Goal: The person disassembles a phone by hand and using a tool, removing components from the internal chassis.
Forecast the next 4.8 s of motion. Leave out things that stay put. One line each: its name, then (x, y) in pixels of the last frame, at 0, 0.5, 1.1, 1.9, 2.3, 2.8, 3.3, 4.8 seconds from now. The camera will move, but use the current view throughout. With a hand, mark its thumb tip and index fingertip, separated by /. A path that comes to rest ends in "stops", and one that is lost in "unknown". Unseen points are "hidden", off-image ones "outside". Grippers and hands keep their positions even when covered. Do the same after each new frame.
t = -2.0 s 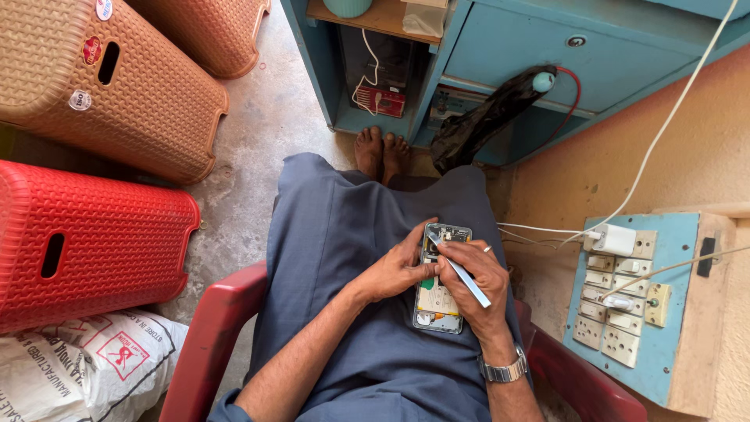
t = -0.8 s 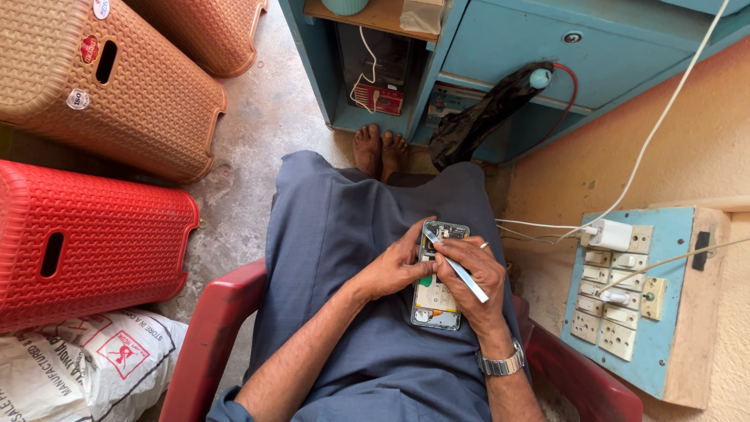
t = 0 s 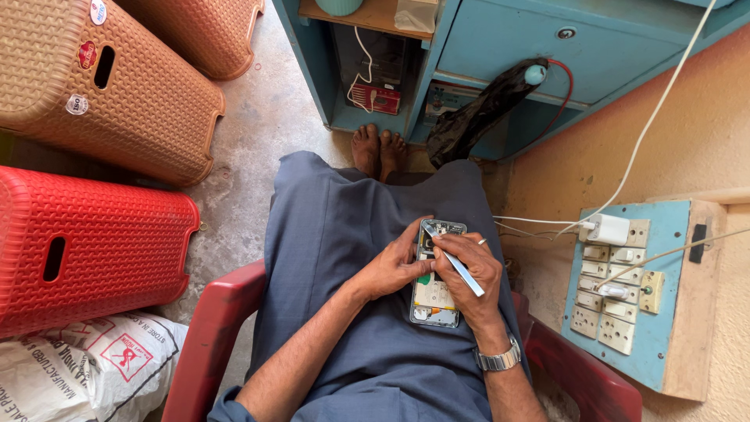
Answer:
metal tweezers: (456, 263) (453, 264) (450, 265) (449, 275) (445, 269) stops
left hand: (437, 263)/(430, 218) (432, 263)/(429, 220) (428, 262)/(423, 220) (426, 269)/(423, 224) (426, 266)/(422, 224) (422, 268)/(423, 225) (427, 265)/(423, 222) (419, 269)/(421, 223)

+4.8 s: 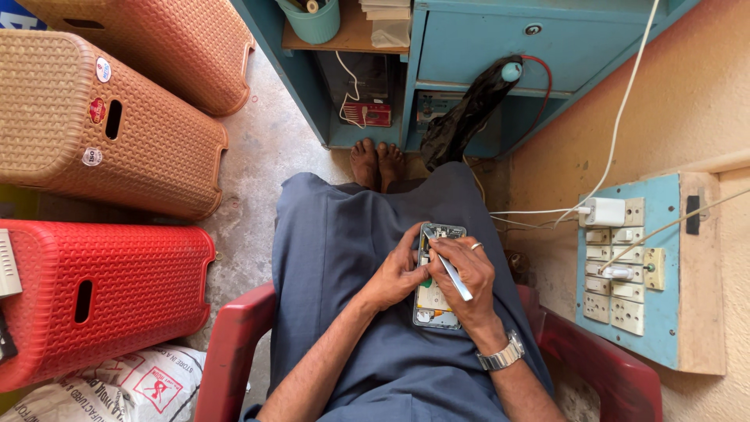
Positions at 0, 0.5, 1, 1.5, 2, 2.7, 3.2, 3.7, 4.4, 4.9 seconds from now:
opened smartphone chassis: (441, 277) (441, 277) (451, 274) (448, 276) (447, 276) (447, 277) (449, 261) stops
metal tweezers: (450, 270) (448, 271) (458, 270) (454, 268) (452, 272) (451, 270) (456, 263) (439, 270) (442, 267) (435, 265)
left hand: (428, 270)/(425, 225) (433, 268)/(427, 225) (443, 266)/(419, 219) (443, 266)/(425, 221) (438, 266)/(423, 223) (440, 265)/(424, 224) (441, 258)/(415, 219) (435, 253)/(415, 216) (437, 254)/(416, 218) (433, 248)/(415, 215)

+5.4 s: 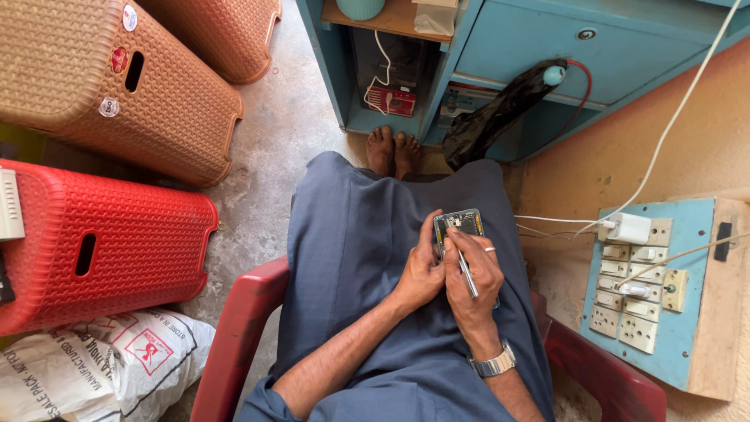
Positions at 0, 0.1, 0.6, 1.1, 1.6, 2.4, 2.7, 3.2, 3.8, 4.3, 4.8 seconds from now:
opened smartphone chassis: (465, 260) (465, 262) (467, 263) (468, 265) (466, 263) (462, 264) (461, 262) (462, 262) (462, 262) (462, 256) (453, 238)
metal tweezers: (463, 261) (457, 263) (483, 257) (469, 264) (466, 262) (461, 260) (461, 258) (461, 261) (464, 264) (477, 247) (467, 244)
right hand: (446, 243)/(448, 230) (442, 245)/(445, 233) (463, 241)/(472, 223) (449, 253)/(450, 236) (448, 252)/(448, 233) (445, 251)/(445, 231) (447, 249)/(449, 229) (444, 250)/(444, 231) (451, 251)/(452, 232) (457, 235)/(460, 217) (457, 232)/(458, 217)

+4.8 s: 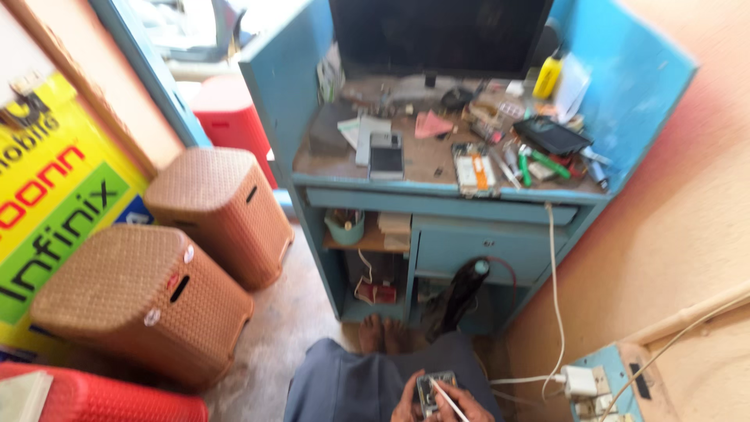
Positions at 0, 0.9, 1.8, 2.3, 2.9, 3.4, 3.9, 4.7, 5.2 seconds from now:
opened smartphone chassis: (439, 401) outside outside outside outside outside outside outside outside
metal tweezers: (450, 402) outside outside outside outside outside outside outside outside
left hand: (439, 403)/(420, 365) outside/(449, 407) outside/(459, 421) outside outside/(448, 409) outside outside outside/(248, 421) outside
right hand: (439, 391)/(439, 377) outside/(470, 419) outside outside outside outside outside outside outside

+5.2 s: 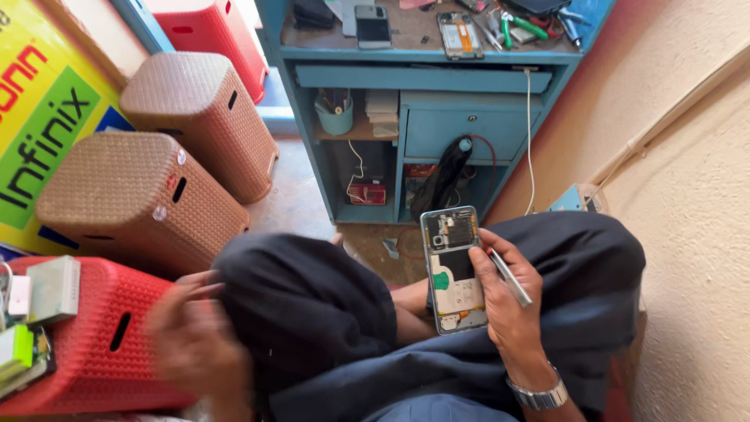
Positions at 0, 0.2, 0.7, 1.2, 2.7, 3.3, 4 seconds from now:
opened smartphone chassis: (456, 271) (449, 271) (446, 285) (445, 319) (439, 330) stops
metal tweezers: (507, 274) (500, 276) (519, 295) (487, 309) (444, 303) stops
left hand: (197, 298)/(190, 289) (418, 271)/(404, 230) (440, 253)/(448, 231) (444, 296)/(445, 251) (439, 316)/(447, 265) (437, 318)/(441, 258) (435, 316)/(439, 259)
right hand: (474, 251)/(476, 233) (468, 254)/(468, 234) (504, 275)/(510, 250) (459, 299)/(459, 280) (442, 309)/(439, 287) (439, 306)/(435, 283) (436, 307)/(433, 284)

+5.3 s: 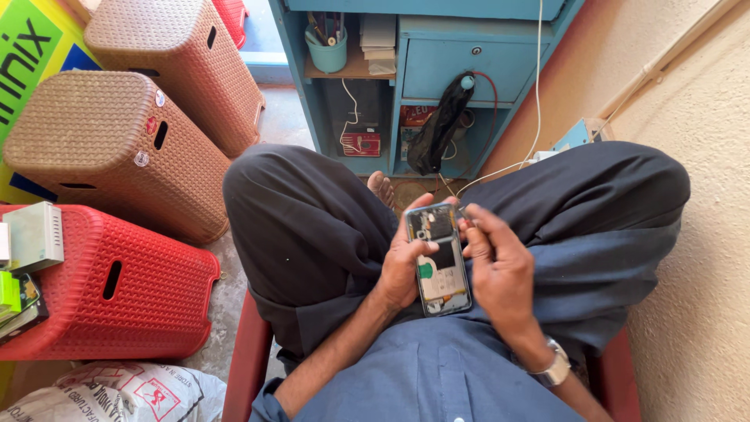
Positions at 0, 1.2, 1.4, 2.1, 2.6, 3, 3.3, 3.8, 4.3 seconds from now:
opened smartphone chassis: (438, 260) (488, 233) (487, 239) (468, 239) (471, 259) (464, 273) (460, 270) stops
metal tweezers: (469, 219) (508, 233) (499, 245) (466, 249) (502, 235) (507, 260) (476, 263) (468, 267) (465, 272)
left hand: (432, 250)/(432, 195) (435, 174)/(490, 157) (438, 178)/(495, 166) (417, 182)/(473, 169) (441, 201)/(475, 208) (453, 264)/(471, 210) (453, 270)/(463, 206) (456, 260)/(461, 207) (456, 261)/(461, 209)
right hand: (468, 230)/(470, 211) (488, 210)/(488, 192) (475, 219)/(479, 202) (446, 223)/(448, 206) (479, 220)/(486, 196) (489, 248)/(481, 231) (459, 257)/(459, 237) (450, 261)/(449, 243) (448, 262)/(447, 243)

